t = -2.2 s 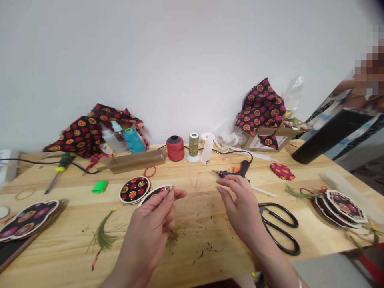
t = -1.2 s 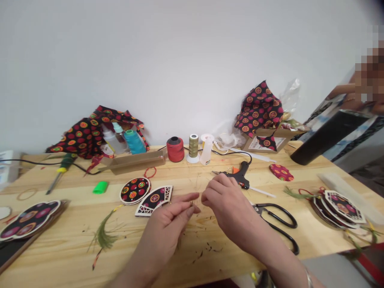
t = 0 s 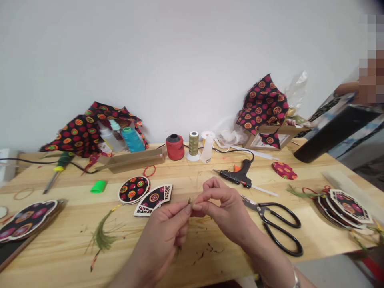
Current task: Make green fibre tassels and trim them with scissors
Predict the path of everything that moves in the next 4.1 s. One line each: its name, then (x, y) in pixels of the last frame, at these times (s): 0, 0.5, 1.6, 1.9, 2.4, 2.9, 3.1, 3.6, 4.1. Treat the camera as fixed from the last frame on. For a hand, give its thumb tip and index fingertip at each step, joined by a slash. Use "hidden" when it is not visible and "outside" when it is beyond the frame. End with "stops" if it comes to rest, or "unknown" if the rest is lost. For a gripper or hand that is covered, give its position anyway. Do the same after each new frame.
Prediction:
green fibre bundle: (188, 213) (193, 207) (198, 219) (196, 226) (196, 229) (198, 211) (199, 216) (193, 226) (193, 226)
left hand: (197, 205)/(202, 212) (199, 209)/(201, 225) (204, 220)/(207, 232) (199, 212)/(209, 221) (203, 211)/(211, 218) (202, 212)/(208, 220) (203, 212)/(206, 227) (198, 210)/(208, 217) (199, 209)/(209, 218)
right hand: (193, 206)/(194, 207) (196, 200)/(196, 203) (198, 217)/(202, 218) (200, 209)/(203, 217) (202, 204)/(206, 213) (205, 194)/(196, 199) (203, 212)/(194, 206) (198, 205)/(206, 217) (199, 203)/(206, 214)

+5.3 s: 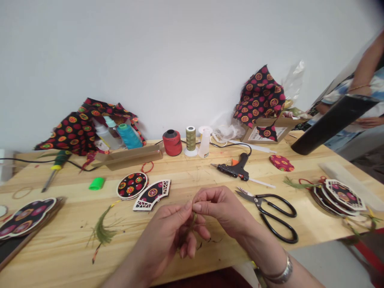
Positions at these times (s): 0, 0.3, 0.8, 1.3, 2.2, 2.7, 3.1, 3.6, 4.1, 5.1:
green fibre bundle: (191, 223) (192, 223) (191, 216) (192, 206) (190, 201) (190, 201) (192, 202) (193, 203) (191, 203) (198, 211)
left hand: (195, 202)/(203, 221) (196, 203)/(204, 222) (195, 199)/(205, 216) (195, 200)/(197, 215) (194, 200)/(196, 206) (193, 197)/(196, 209) (193, 201)/(193, 213) (194, 203)/(195, 218) (194, 199)/(196, 215) (198, 205)/(200, 221)
right hand: (193, 207)/(197, 215) (193, 206)/(199, 214) (195, 200)/(204, 213) (197, 194)/(199, 204) (209, 180)/(201, 188) (206, 188)/(207, 189) (201, 194)/(197, 192) (201, 193)/(201, 199) (207, 187)/(204, 186) (195, 199)/(199, 208)

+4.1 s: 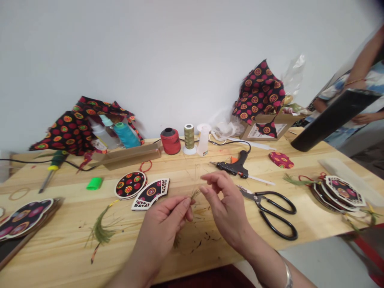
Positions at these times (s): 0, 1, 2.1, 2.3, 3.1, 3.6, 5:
green fibre bundle: (190, 202) (196, 210) (188, 205) (190, 203) (173, 193) (173, 194) (193, 220)
right hand: (205, 185)/(202, 184) (193, 198)/(198, 207) (198, 195)/(197, 203) (197, 194)/(196, 202) (178, 193)/(162, 190) (181, 199)/(181, 209) (201, 207)/(199, 218)

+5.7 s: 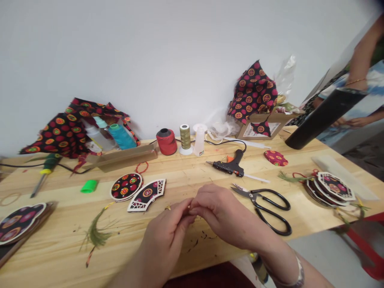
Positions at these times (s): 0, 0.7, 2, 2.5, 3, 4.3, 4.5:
green fibre bundle: (186, 212) (185, 205) (174, 224) (168, 225) (167, 223) (177, 220) (176, 223)
black-handled scissors: (260, 201) (260, 201) (257, 205) (205, 241) hidden (206, 223) (208, 223)
left hand: (191, 216)/(201, 202) (183, 209)/(186, 224) (171, 192)/(173, 197) (168, 191)/(168, 197) (165, 197)/(167, 197) (181, 203)/(183, 213) (177, 202)/(181, 206)
right hand: (193, 208)/(194, 219) (210, 186)/(203, 186) (271, 219)/(260, 206) (214, 261)/(205, 276) unknown

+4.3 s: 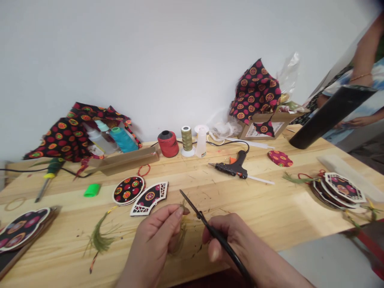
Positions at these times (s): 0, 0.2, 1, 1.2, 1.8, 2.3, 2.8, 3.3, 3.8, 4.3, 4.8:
green fibre bundle: (181, 226) (180, 228) (180, 230) (179, 231) (179, 231) (181, 218) (179, 224) (186, 213) (187, 216) (188, 217) (178, 207)
black-handled scissors: (211, 230) (213, 230) (254, 193) (266, 204) stops
left hand: (184, 208)/(186, 218) (181, 206)/(184, 210) (176, 202)/(180, 207) (175, 202)/(179, 207) (178, 205)/(183, 211) (183, 209)/(189, 224) (182, 209)/(184, 218) (186, 211)/(189, 225) (189, 213)/(193, 228) (190, 212)/(195, 217) (182, 202)/(184, 201)
right hand: (205, 251)/(207, 256) (208, 250)/(211, 257) (258, 206)/(255, 207) (231, 228)/(231, 236) (215, 235)/(214, 247) (194, 211)/(195, 222) (200, 192)/(196, 199) (184, 224)/(182, 204) (186, 211)/(191, 215) (186, 205)/(192, 214) (191, 185)/(183, 180)

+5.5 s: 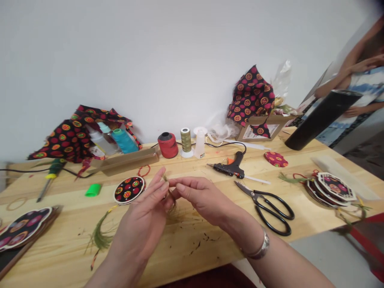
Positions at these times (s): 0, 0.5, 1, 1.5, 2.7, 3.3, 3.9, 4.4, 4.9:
green fibre bundle: (170, 194) (163, 187) (162, 167) (149, 192) (171, 196) (181, 206) (191, 195) (199, 184) hidden
left hand: (168, 183)/(168, 172) (159, 181)/(162, 181) (147, 175)/(147, 186) (140, 181)/(141, 189) (177, 199)/(180, 209) (185, 204)/(191, 213) (188, 207)/(191, 220) (177, 215)/(180, 214) (185, 213)/(183, 227)
right hand: (174, 187)/(160, 188) (171, 189)/(166, 196) (177, 143)/(174, 147) (185, 96)/(183, 103) (178, 198)/(172, 195) (177, 199)/(187, 204) (193, 175)/(204, 183) (195, 171)/(204, 178) (187, 219)/(186, 232)

